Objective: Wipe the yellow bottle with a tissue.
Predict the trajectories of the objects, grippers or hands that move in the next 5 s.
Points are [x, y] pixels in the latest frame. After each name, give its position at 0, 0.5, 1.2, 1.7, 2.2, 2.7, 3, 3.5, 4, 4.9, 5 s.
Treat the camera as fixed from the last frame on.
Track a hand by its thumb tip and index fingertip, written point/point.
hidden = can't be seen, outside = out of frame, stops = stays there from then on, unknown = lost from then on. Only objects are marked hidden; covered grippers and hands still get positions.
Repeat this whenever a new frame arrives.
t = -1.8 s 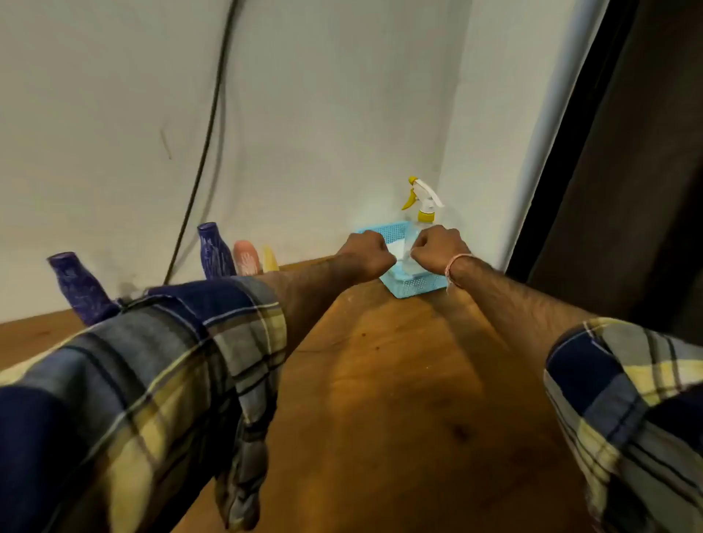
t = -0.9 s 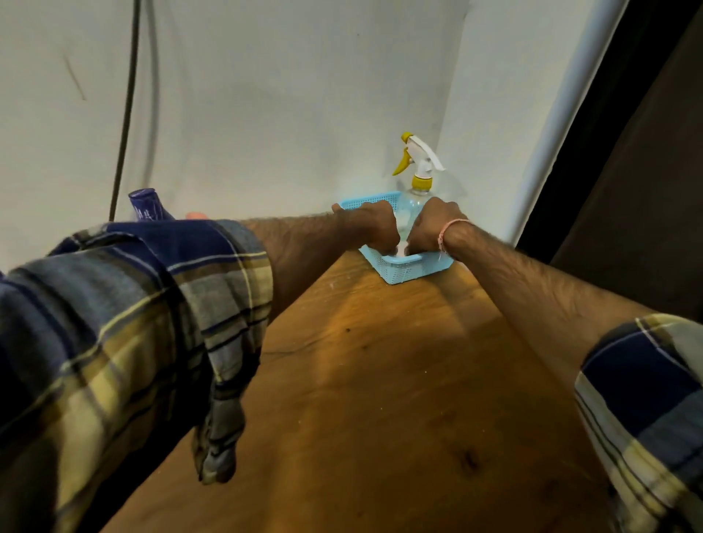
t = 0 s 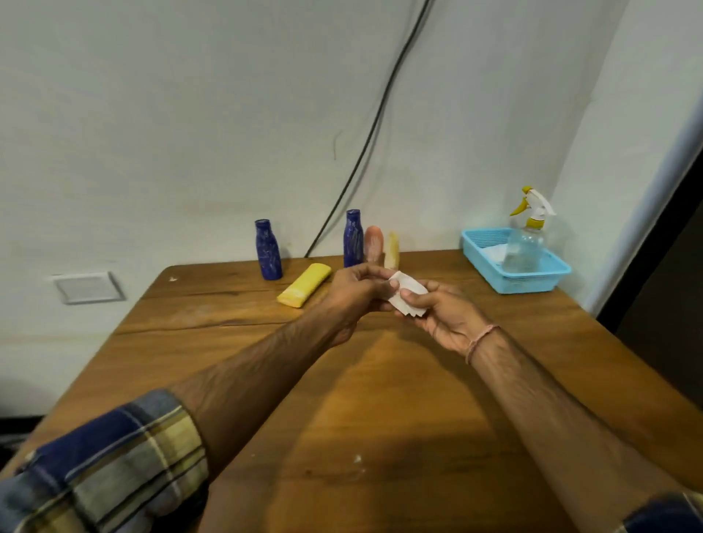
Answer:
white tissue: [408, 293] [352, 312] [355, 313] [356, 314] [353, 315] [358, 313] [353, 310] [332, 339] [315, 357] [332, 348] [310, 357]
flat yellow bottle: [304, 285] [304, 285] [295, 281] [304, 307] [292, 307] [300, 319] [302, 324] [313, 322] [311, 323] [318, 324] [318, 323]
left hand: [396, 286]/[393, 281] [300, 309]/[273, 299] [293, 286]/[270, 271] [314, 291]/[313, 268] [306, 315]/[294, 291] [313, 333]/[317, 318] [305, 329]/[321, 316] [299, 311]/[331, 314] [295, 312]/[326, 314] [291, 308]/[332, 314] [289, 307]/[333, 314]
right hand: [403, 298]/[398, 288] [351, 311]/[353, 303] [354, 311]/[355, 304] [355, 312]/[354, 306] [351, 312]/[351, 305] [351, 305]/[355, 298] [342, 302]/[344, 294] [327, 339]/[330, 325] [319, 360]/[312, 342] [323, 347]/[318, 335] [315, 354]/[309, 338]

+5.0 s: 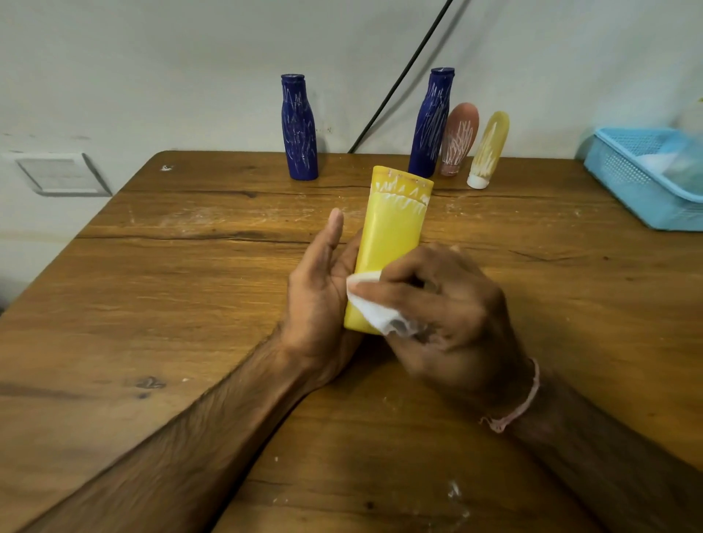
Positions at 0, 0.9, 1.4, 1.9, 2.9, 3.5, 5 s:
white tissue: [379, 307] [398, 295] [430, 260] [432, 270] [448, 243] [443, 250] [427, 254]
flat yellow bottle: [388, 248] [390, 255] [389, 259] [387, 264] [403, 271] [408, 271] [402, 265]
left hand: [344, 218]/[411, 236] [352, 218]/[417, 241] [374, 227]/[425, 253] [374, 229]/[431, 261] [392, 241]/[429, 285] [400, 249]/[428, 269] [381, 245]/[425, 275]
right hand: [386, 302]/[374, 274] [403, 285]/[391, 251] [424, 265]/[415, 232] [434, 257]/[425, 225] [454, 243]/[445, 208] [450, 248]/[443, 209] [439, 259]/[424, 218]

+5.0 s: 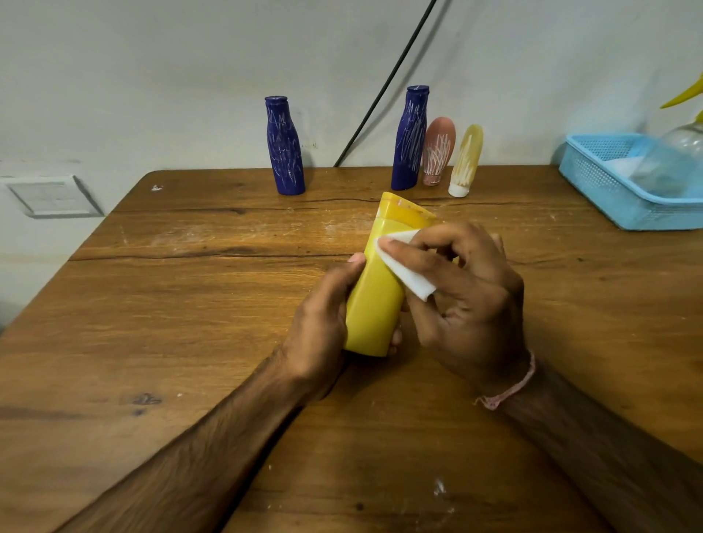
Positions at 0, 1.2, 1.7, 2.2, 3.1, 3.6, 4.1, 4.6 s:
white tissue: [406, 264] [389, 290] [371, 319] [384, 301] [398, 262] [391, 282] [386, 299] [422, 249]
flat yellow bottle: [383, 275] [377, 269] [365, 262] [368, 256] [378, 254] [367, 247] [366, 254] [371, 258]
left hand: [363, 257]/[406, 283] [331, 239]/[397, 299] [299, 224]/[395, 262] [338, 238]/[379, 256] [370, 247]/[401, 291] [342, 240]/[399, 258] [343, 245]/[397, 262] [348, 238]/[399, 253]
right hand: [418, 267]/[401, 231] [396, 289]/[370, 256] [382, 301]/[358, 277] [383, 298]/[364, 282] [389, 277]/[381, 236] [389, 290]/[374, 254] [382, 298]/[368, 268] [423, 248]/[413, 218]

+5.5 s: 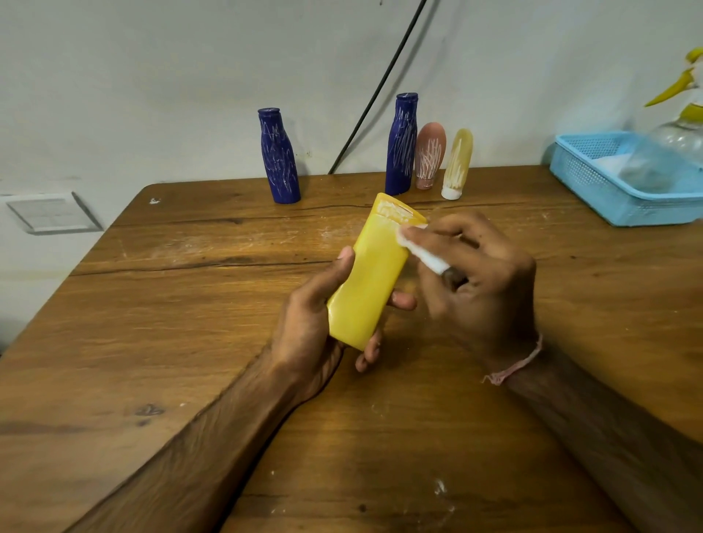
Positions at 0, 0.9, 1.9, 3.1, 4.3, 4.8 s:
white tissue: [423, 252] [440, 243] [415, 256] [420, 252] [381, 281] [428, 247]
flat yellow bottle: [373, 271] [387, 279] [389, 287] [363, 263] [341, 268] [358, 261]
left hand: [356, 250]/[396, 266] [374, 261]/[403, 282] [378, 263]/[403, 299] [368, 272]/[396, 266] [364, 271]/[379, 259] [377, 285]/[381, 242]
right hand: [429, 244]/[420, 216] [431, 236]/[431, 213] [419, 251]/[408, 230] [426, 239]/[409, 221] [396, 268]/[376, 248] [430, 241]/[411, 215]

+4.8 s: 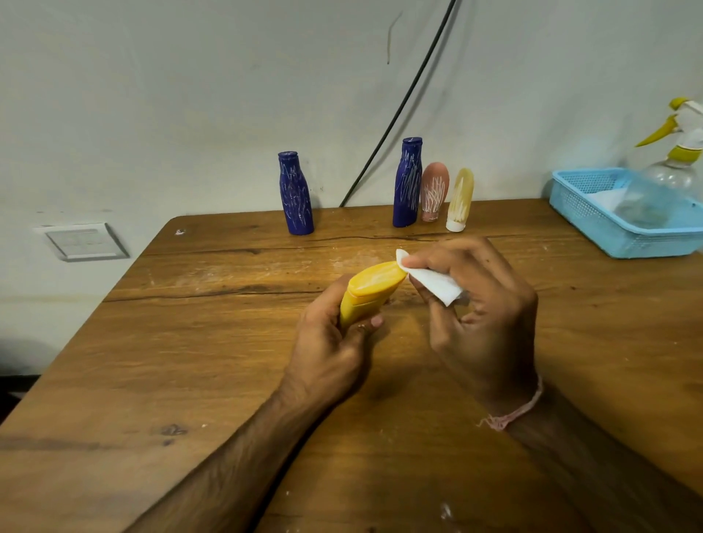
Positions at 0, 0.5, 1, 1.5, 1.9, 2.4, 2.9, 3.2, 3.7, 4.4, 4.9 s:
white tissue: [432, 280] [425, 283] [398, 299] [396, 286] [371, 295] [405, 275] [396, 282] [392, 295] [431, 295] [427, 298] [425, 297]
flat yellow bottle: [368, 292] [372, 296] [364, 301] [365, 298] [356, 308] [369, 293] [364, 297] [359, 298] [321, 274] [291, 252] [294, 254]
left hand: [385, 314]/[389, 276] [389, 318]/[396, 287] [386, 316]/[390, 286] [382, 315]/[388, 285] [379, 320]/[386, 296] [384, 312]/[387, 282] [382, 313]/[384, 281] [382, 312]/[383, 288] [345, 283]/[314, 251] [318, 270]/[282, 241] [282, 291]/[260, 250]
right hand: [433, 274]/[415, 252] [429, 272]/[409, 257] [416, 283]/[396, 266] [413, 284]/[392, 262] [396, 293]/[372, 268] [416, 279]/[388, 257] [407, 283]/[386, 261] [418, 284]/[394, 270] [433, 282]/[427, 272] [427, 283]/[423, 275] [427, 284]/[421, 273]

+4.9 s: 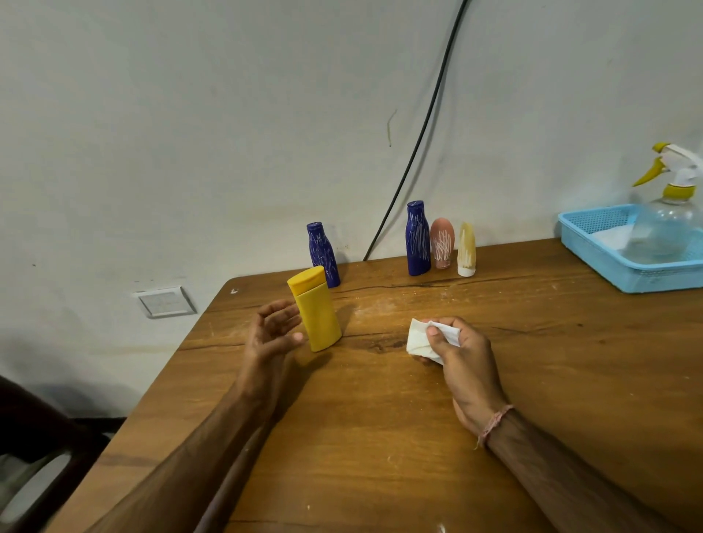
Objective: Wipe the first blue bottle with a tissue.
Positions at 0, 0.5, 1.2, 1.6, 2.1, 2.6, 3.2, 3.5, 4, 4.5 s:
white tissue: [428, 340] [427, 343] [426, 343] [445, 343] [445, 359] [442, 364] [430, 377] [430, 378] [432, 357] [424, 378]
blue bottle with white scribbles: [323, 254] [323, 254] [284, 180] [371, 276] [399, 321] [397, 315] [402, 319] stops
left hand: [303, 338]/[290, 305] [319, 275]/[306, 259] [299, 219]/[289, 199] [389, 326]/[389, 292] [403, 355]/[404, 346] [408, 376]/[404, 340] [417, 381]/[404, 340] [417, 384]/[402, 340] [428, 386]/[410, 339] [424, 384]/[407, 338]
right hand: [430, 327]/[423, 318] [428, 329]/[421, 322] [426, 329]/[418, 324] [444, 330]/[437, 324] [436, 359]/[429, 348] [432, 358]/[424, 341] [425, 367]/[415, 351] [425, 371]/[411, 354] [428, 356]/[420, 334] [426, 369]/[413, 354]

